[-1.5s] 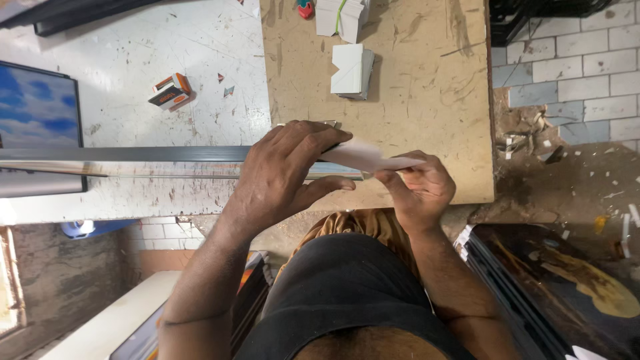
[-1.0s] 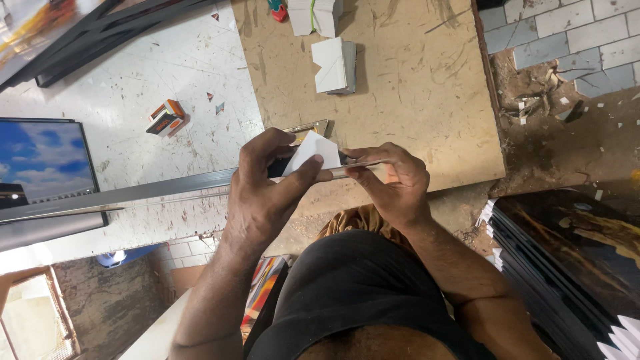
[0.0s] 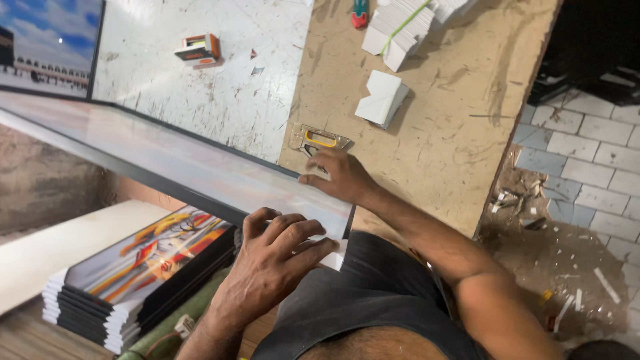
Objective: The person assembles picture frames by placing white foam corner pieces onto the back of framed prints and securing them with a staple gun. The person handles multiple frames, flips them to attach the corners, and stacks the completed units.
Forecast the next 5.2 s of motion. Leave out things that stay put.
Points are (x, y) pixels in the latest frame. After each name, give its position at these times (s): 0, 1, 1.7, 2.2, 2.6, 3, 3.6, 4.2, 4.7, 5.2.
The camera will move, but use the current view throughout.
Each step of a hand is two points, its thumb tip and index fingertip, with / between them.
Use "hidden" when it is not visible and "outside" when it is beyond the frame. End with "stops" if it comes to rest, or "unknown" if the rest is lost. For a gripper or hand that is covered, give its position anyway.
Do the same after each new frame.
black-framed colourful sunset landscape print: (170, 170) (176, 184) (161, 177) (121, 177) (114, 163) (143, 159) (179, 189) (133, 184) (110, 176) (102, 187)
metal and yellow staple gun: (318, 140) (335, 236) (337, 153) (331, 150) stops
white notched corner piece: (335, 254) (314, 267) (314, 264) (315, 256) (310, 250) (305, 226) (197, 224) (25, 221) hidden hidden
white notched corner piece: hidden hidden hidden (369, 92) (389, 86) (378, 174) (244, 145) (131, 191) (111, 178) (119, 185)
left hand: (323, 265)/(334, 245) (307, 271)/(310, 249) (308, 275)/(304, 254) (304, 267)/(306, 238) (203, 209)/(191, 169) (104, 148)/(83, 135) (139, 174)/(131, 163) (153, 187)/(127, 159) (137, 185)/(100, 170) (122, 199)/(112, 179)
right hand: (304, 183)/(313, 171) (354, 247)/(356, 228) (324, 181)/(330, 158) (361, 112)/(369, 108) (416, 91)/(420, 95) (368, 205)/(394, 203) (243, 162)/(257, 159) (122, 192)/(123, 184) (116, 180)/(102, 172) (122, 197)/(114, 173)

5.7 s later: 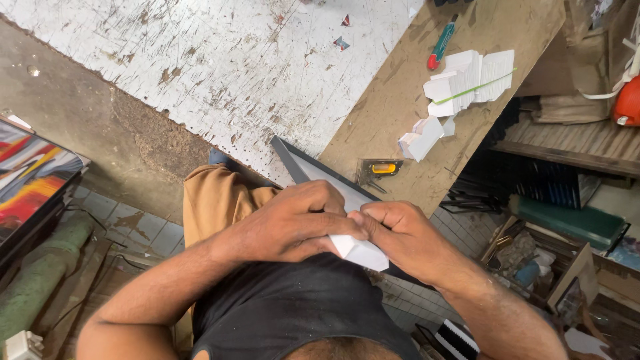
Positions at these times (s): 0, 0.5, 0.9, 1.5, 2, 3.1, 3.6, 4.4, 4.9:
black-framed colourful sunset landscape print: (345, 195) (371, 240) (374, 258) (358, 232) (365, 245) (632, 205) (593, 221) (470, 204) (556, 242)
metal and yellow staple gun: (380, 170) (368, 165) (358, 179) (342, 265) (362, 138) hidden hidden (393, 150) (393, 150)
white notched corner piece: (360, 252) (318, 286) (317, 289) (309, 293) (307, 291) hidden hidden hidden hidden
left hand: (340, 255)/(358, 227) (301, 284)/(319, 266) (300, 288)/(315, 273) (294, 289)/(309, 266) (292, 290)/(305, 270) (459, 172)/(448, 124) outside (446, 223)/(466, 217) (483, 290)/(496, 278)
right hand: (360, 214)/(357, 235) (365, 185)/(369, 166) (363, 191)/(361, 190) (343, 274)/(366, 282) (351, 154)/(365, 141) outside (507, 246)/(521, 241) (407, 198)/(407, 194) (419, 153)/(417, 152)

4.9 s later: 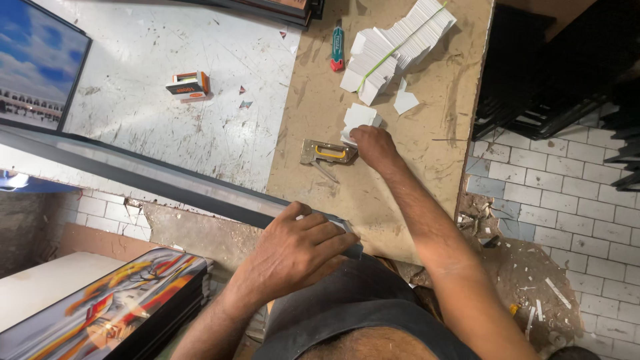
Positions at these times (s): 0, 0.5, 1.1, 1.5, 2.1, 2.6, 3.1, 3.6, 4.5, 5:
black-framed colourful sunset landscape print: (150, 178) (167, 176) (229, 189) (227, 192) (200, 194) (193, 199) (189, 203) (206, 219) (190, 211) (174, 220)
metal and yellow staple gun: (328, 154) (328, 154) (328, 154) (328, 154) (328, 154) (324, 161) (315, 200) (343, 261) (322, 195) (322, 195)
white notched corner piece: (360, 120) (412, 173) (383, 215) (382, 214) (356, 251) (348, 272) (330, 281) (326, 289) (329, 287) (334, 283)
white notched corner piece: hidden hidden hidden hidden hidden hidden hidden hidden (343, 136) (362, 130)
left hand: (342, 262)/(351, 236) (354, 232)/(363, 209) (382, 219)/(382, 187) (369, 227)/(372, 213) (348, 264)/(366, 233) (343, 282)/(346, 260) (323, 290)/(327, 270) (321, 293)/(319, 273) (321, 297)/(319, 270) (324, 297)/(326, 267)
right hand: (356, 141)/(356, 141) (427, 200)/(429, 195) (388, 225)/(399, 217) (383, 228)/(394, 217) (347, 234)/(349, 246) (310, 189)/(316, 158) (322, 211)/(323, 208) (365, 268)/(354, 247) (325, 178)/(333, 158) (380, 142)/(377, 144)

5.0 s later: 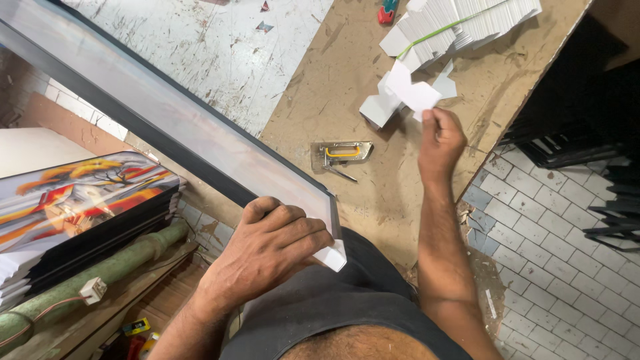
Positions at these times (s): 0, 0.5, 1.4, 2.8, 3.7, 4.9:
black-framed colourful sunset landscape print: (165, 125) (127, 93) (77, 58) (170, 159) (82, 89) (118, 130)
white notched corner piece: hidden hidden hidden hidden (92, 82) (116, 87)
white notched corner piece: (332, 256) (331, 232) (302, 218) hidden outside hidden
white notched corner piece: (412, 90) (455, 141) hidden hidden hidden hidden
white notched corner piece: hidden (362, 82) (369, 77) (44, 71) outside outside
left hand: (315, 265)/(329, 238) (307, 245)/(321, 206) (214, 164)/(219, 122) (117, 112)/(112, 87) (114, 107)/(57, 70) (98, 169)/(110, 153)
right hand: (426, 111)/(421, 112) (490, 173)/(481, 170) (374, 108)/(382, 98) (336, 163)/(350, 164) (99, 100)/(78, 88) (247, 97)/(263, 111)

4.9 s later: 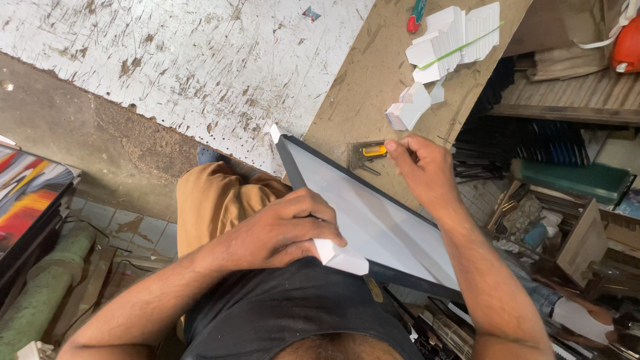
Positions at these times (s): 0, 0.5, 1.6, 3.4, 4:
black-framed colourful sunset landscape print: (380, 220) (359, 229) (356, 245) (316, 177) (284, 282)
metal and yellow staple gun: (368, 154) (348, 156) (346, 207) (370, 159) (370, 159)
white notched corner piece: (275, 132) (266, 135) (266, 136) hidden (411, 284)
white notched corner piece: (340, 258) (307, 277) (308, 280) (443, 291) hidden
left hand: (321, 260)/(339, 240) (287, 275)/(305, 264) (291, 281)/(308, 263) (497, 268)/(515, 258) (402, 336)/(407, 343)
right hand: (390, 149)/(394, 161) (355, 175)/(355, 160) (351, 211)/(358, 225) (402, 330)/(414, 328) (366, 342)/(365, 343)

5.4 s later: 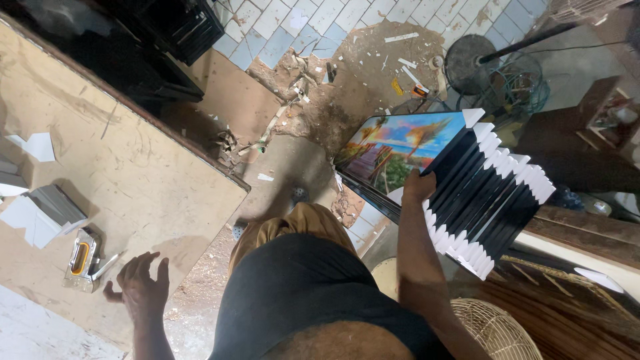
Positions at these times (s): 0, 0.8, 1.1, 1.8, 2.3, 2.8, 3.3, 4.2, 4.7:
black-framed colourful sunset landscape print: (400, 155) (362, 153) (362, 153) (362, 153) (362, 153) (362, 153) (362, 153) (362, 153) hidden
left hand: (165, 260)/(158, 258) (115, 295)/(105, 293) (67, 337)/(56, 336) outside outside outside outside outside outside
right hand: (417, 161)/(424, 168) (334, 137)/(345, 134) (229, 139)/(231, 133) outside outside (63, 182)/(90, 185) (91, 237)/(126, 215) outside/(45, 335) (49, 220)/(33, 197)

